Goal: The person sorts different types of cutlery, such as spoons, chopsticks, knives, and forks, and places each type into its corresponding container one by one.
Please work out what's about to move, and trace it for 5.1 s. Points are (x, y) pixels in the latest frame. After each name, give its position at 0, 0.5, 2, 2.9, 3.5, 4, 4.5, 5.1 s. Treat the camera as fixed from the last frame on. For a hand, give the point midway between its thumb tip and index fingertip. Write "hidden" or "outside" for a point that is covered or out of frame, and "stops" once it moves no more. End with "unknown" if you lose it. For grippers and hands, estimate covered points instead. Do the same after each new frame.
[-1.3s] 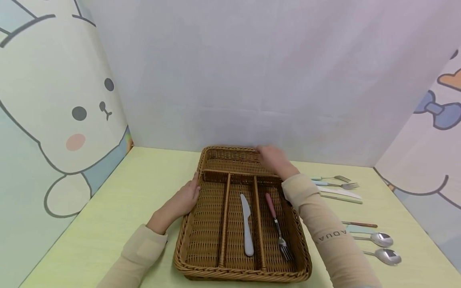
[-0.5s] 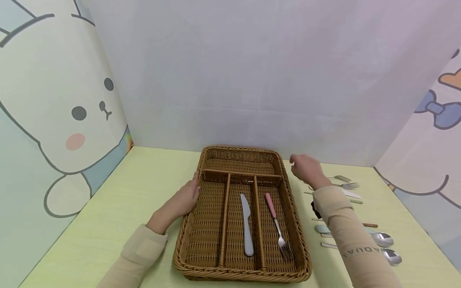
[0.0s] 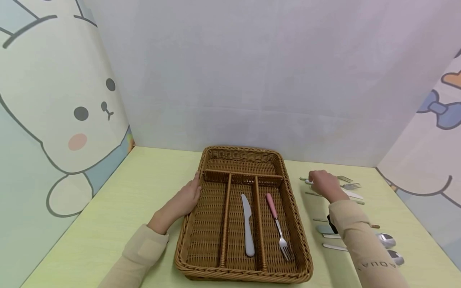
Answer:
metal chopstick with green handle: (335, 198) (335, 198) (336, 200) (326, 187) (315, 176) (297, 168) (278, 162) (262, 163)
right hand: (314, 185) (328, 196) (330, 196) (319, 186) (305, 173) (289, 166) (269, 162) (254, 163)

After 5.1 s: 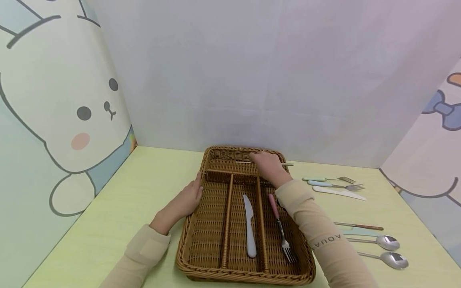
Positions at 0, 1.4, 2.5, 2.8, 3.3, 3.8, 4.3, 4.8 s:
right hand: (256, 164) (250, 173) (258, 163) (267, 158) (293, 159) (312, 177) (320, 189) (318, 191)

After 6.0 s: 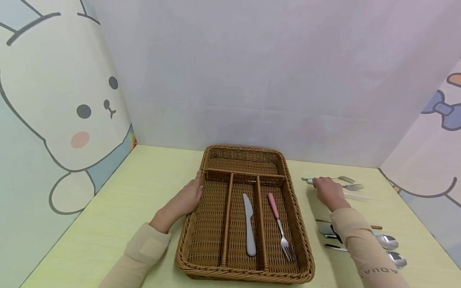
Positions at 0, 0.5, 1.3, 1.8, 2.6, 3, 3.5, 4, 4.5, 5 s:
white table knife: (345, 195) (345, 198) (329, 188) (319, 182) (280, 181) (264, 188) (250, 201) (249, 219) stops
right hand: (321, 190) (321, 189) (311, 185) (301, 183) (261, 197) (248, 213) (238, 234) (243, 249) (252, 259) (251, 256)

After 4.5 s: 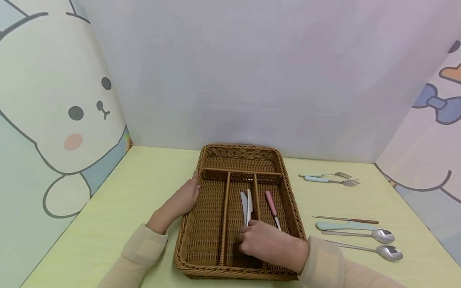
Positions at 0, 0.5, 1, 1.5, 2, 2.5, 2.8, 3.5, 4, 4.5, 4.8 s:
right hand: (251, 257) (250, 254) (256, 213) (278, 185) (302, 178) (318, 182) (321, 183) (322, 183) stops

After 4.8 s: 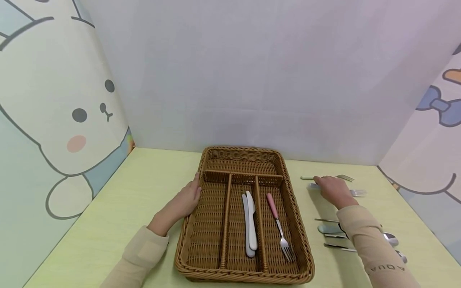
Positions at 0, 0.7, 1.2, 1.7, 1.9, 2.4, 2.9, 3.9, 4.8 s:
fork with light blue handle: (337, 190) (333, 189) (322, 189) (311, 189) (305, 190) (295, 195) (288, 200) (283, 220) (284, 225)
right hand: (326, 188) (318, 185) (309, 183) (299, 183) (295, 184) (283, 184) (273, 183) (272, 199) (270, 202)

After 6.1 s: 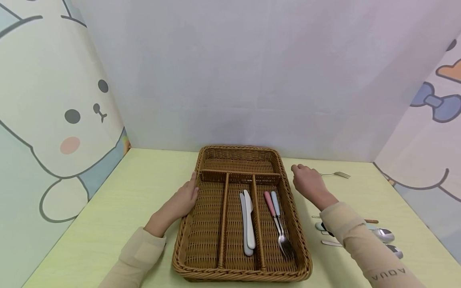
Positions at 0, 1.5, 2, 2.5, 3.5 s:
fork with light green handle: (324, 174) (324, 175) (325, 175) (326, 175) (332, 181)
right hand: (298, 176) (312, 176) stops

